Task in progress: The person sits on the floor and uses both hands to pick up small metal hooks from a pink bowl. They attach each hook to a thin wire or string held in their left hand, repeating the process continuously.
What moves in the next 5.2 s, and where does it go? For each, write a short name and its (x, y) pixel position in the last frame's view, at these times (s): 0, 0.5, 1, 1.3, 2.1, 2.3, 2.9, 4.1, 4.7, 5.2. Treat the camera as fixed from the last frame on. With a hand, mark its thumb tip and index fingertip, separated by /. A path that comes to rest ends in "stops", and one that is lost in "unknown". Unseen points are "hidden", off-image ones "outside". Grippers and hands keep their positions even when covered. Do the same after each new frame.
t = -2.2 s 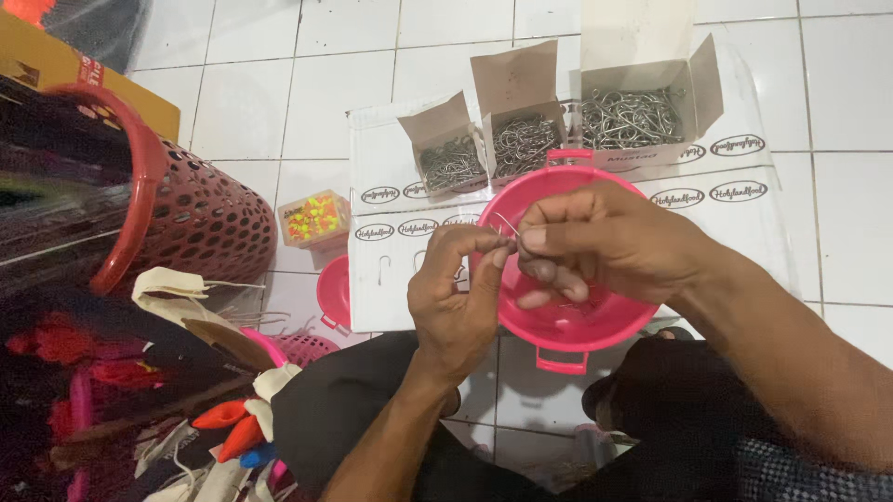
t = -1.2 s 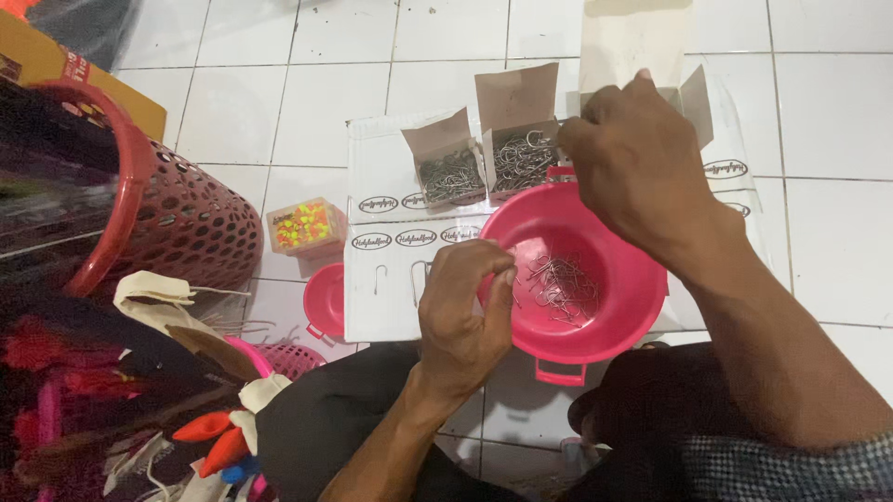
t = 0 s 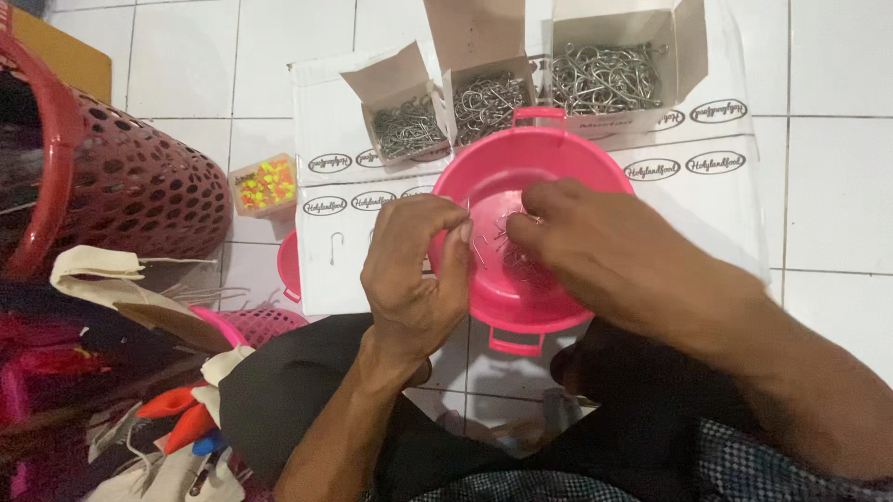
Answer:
silver fishing hook: (470, 227) (461, 231) (457, 232) (456, 231) (455, 235) (455, 233) (459, 233) (454, 218) (433, 208) (427, 196)
silver fishing hook: hidden hidden hidden hidden hidden hidden hidden (469, 183) (457, 188) (434, 218)
left hand: (456, 222)/(463, 221) (454, 220)/(462, 218) (447, 221)/(452, 221) (445, 221)/(450, 221) (443, 225)/(451, 226) (444, 225)/(450, 223) (447, 224)/(452, 222) (441, 220)/(447, 217) (429, 212)/(425, 203) (435, 218)/(428, 204)
right hand: (551, 254)/(535, 240) (529, 225)/(519, 216) (510, 211)/(525, 227) (514, 201)/(497, 199) (524, 196)/(509, 193) (488, 210)/(490, 220) (517, 239)/(541, 233) (481, 182)/(448, 167) (464, 195)/(463, 190) (448, 229)/(433, 213)

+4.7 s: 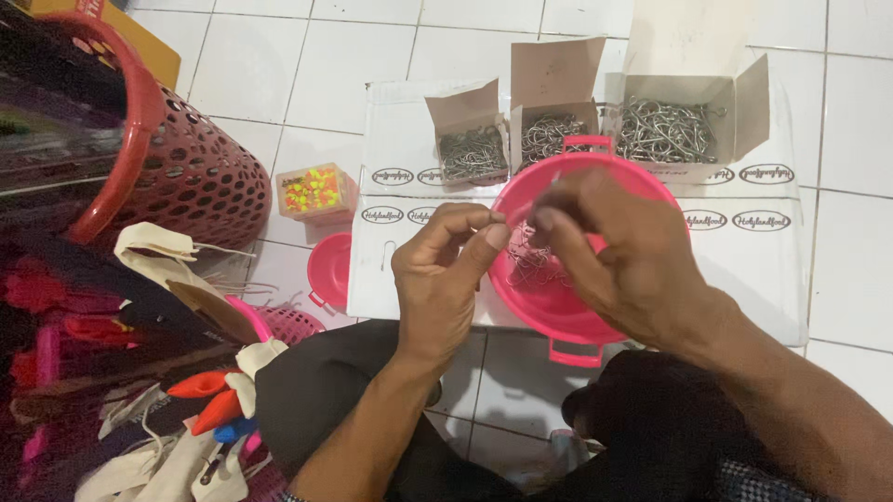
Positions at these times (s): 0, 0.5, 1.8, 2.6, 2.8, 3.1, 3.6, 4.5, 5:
large pink bowl with handles: (586, 248) (586, 248) (566, 276) (568, 300) (571, 304) (575, 306) (572, 304) (579, 276) (579, 276)
silver fishing hook: (504, 227) (497, 217) hidden hidden hidden hidden hidden (519, 226) (516, 208)
silver fishing hook: (534, 212) (512, 236) hidden hidden hidden hidden hidden hidden hidden
left hand: (500, 231)/(497, 223) (501, 238)/(496, 224) (497, 259)/(504, 253) (500, 252)/(516, 256) (504, 259)/(518, 260) (514, 264)/(523, 264) (509, 257)/(524, 255) (508, 236)/(518, 231) (506, 222)/(515, 219)
right hand: (541, 219)/(539, 214) (523, 247)/(513, 231) (598, 186)/(618, 194) (612, 133)/(619, 148) (603, 123)/(598, 137) (574, 145)/(582, 159) (592, 161)/(599, 168) (565, 279)/(566, 271) (552, 272)/(553, 270)

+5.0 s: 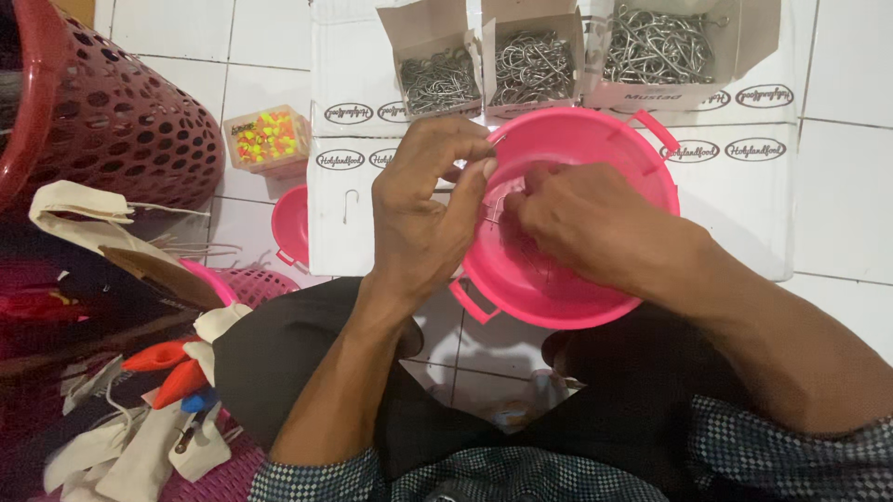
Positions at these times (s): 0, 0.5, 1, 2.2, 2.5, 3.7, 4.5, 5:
silver fishing hook: (495, 142) (493, 139) (486, 138) (524, 191) (514, 181) (485, 157) (472, 165) (483, 182)
small silver fishing hook: hidden hidden hidden (537, 200) (535, 190) (532, 183) (508, 174) (521, 180)
left hand: (483, 159)/(494, 156) (485, 160)/(490, 151) (474, 157)/(480, 149) (516, 204)/(520, 199) (509, 199)/(508, 192) (490, 183)/(489, 174) (483, 180)/(473, 177) (490, 189)/(494, 189)
right hand: (535, 217)/(536, 215) (572, 210)/(549, 204) (563, 208)/(552, 203) (552, 207)/(539, 202) (551, 206)/(530, 183) (553, 181)/(541, 196) (524, 195)/(514, 202) (526, 203)/(561, 246)

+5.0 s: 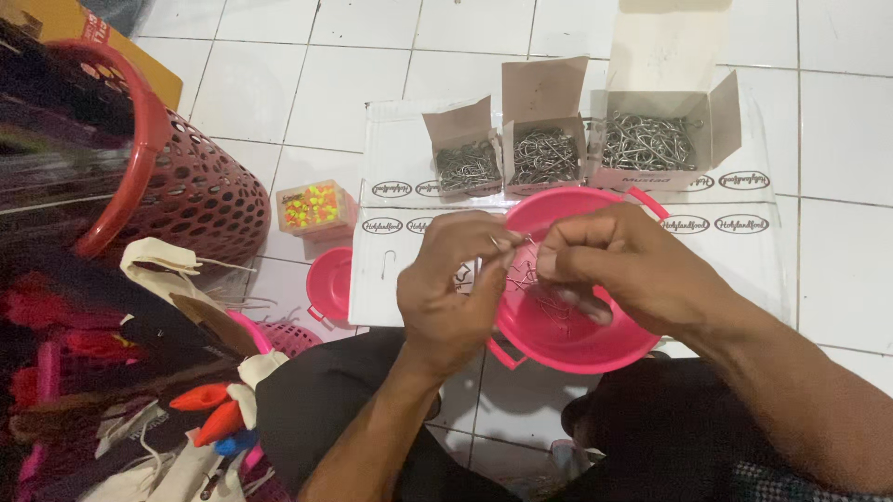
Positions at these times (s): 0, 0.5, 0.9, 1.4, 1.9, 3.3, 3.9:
silver fishing hook: (500, 243) hidden hidden hidden (356, 179) (509, 225) (522, 245)
left hand: (505, 249)/(508, 248) (519, 264)/(528, 273) (524, 258)/(520, 250) (455, 219)/(451, 212) (370, 202)/(367, 197) (504, 242)/(506, 234) (527, 260)/(520, 255)
right hand: (534, 260)/(565, 296) (564, 226)/(569, 250) (557, 235)/(552, 237) (543, 236)/(536, 239) (497, 153)/(500, 156) (567, 258)/(551, 261) (543, 282)/(542, 283)

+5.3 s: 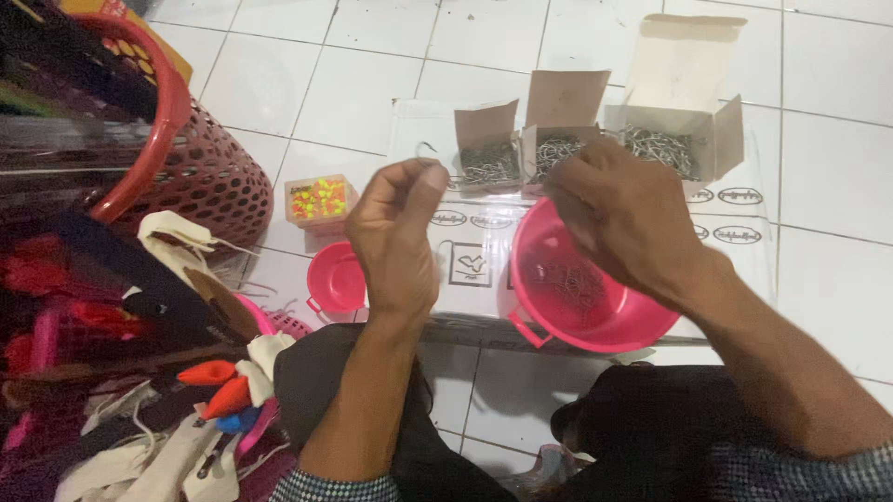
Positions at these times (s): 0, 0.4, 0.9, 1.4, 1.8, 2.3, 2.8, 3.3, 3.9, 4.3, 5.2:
silver fishing hook: (426, 151) (409, 152) (553, 236) (549, 231) (550, 233) (557, 237) (564, 239) (556, 237) (548, 232) (547, 233) (520, 216)
small silver fishing hook: hidden hidden hidden hidden hidden hidden (585, 263) (577, 254) (569, 254) (565, 258) (548, 250)
left hand: (436, 173)/(430, 168) (427, 173)/(420, 170) (553, 259)/(549, 245) (550, 249)/(545, 244) (552, 252)/(548, 245) (552, 248)/(555, 253) (566, 254)/(565, 253) (568, 255)/(564, 248) (562, 249)/(558, 239) (557, 249)/(557, 243) (541, 235)/(528, 226)
right hand: (560, 178)/(574, 202) (505, 147)/(508, 162) (585, 258)/(581, 252) (564, 260)/(565, 259) (566, 258)/(557, 262) (603, 262)/(611, 274) (599, 266)/(596, 278) (585, 251)/(582, 270) (576, 258)/(566, 271) (573, 260)/(568, 276) (558, 257)/(550, 263)

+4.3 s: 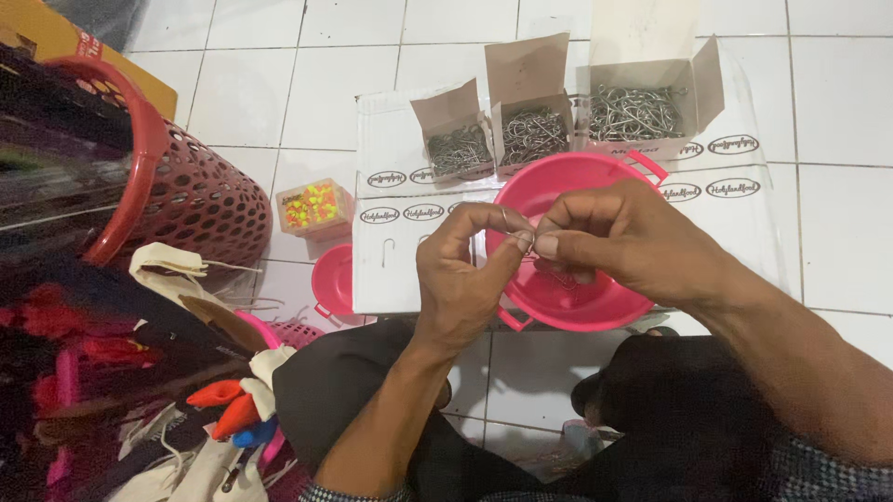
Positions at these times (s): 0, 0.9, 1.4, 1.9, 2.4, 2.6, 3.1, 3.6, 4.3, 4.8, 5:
silver fishing hook: (508, 219) (480, 205) (473, 202) (408, 187) (336, 171) (338, 176) (496, 216) (507, 216) (509, 216) (522, 232) (519, 231)
small silver fishing hook: (532, 243) (514, 236) (506, 230) hidden hidden hidden hidden hidden hidden hidden hidden
small silver fishing hook: hidden hidden hidden hidden hidden hidden hidden hidden (551, 248) (539, 228) (528, 225)
left hand: (521, 234)/(520, 229) (503, 222)/(490, 214) (496, 220)/(485, 215) (432, 189)/(419, 187) (365, 182)/(353, 181) (368, 187)/(356, 188) (503, 233)/(494, 227) (517, 233)/(511, 229) (509, 231)/(510, 228) (522, 244)/(517, 241) (517, 241)/(517, 241)
right hand: (539, 244)/(537, 261) (523, 242)/(519, 248) (517, 240)/(515, 238) (542, 197)/(529, 194) (474, 129)/(488, 141) (484, 138)/(482, 142) (561, 245)/(563, 253) (523, 257)/(535, 261) (562, 246)/(585, 259) (548, 230)/(542, 229) (537, 225)/(524, 225)

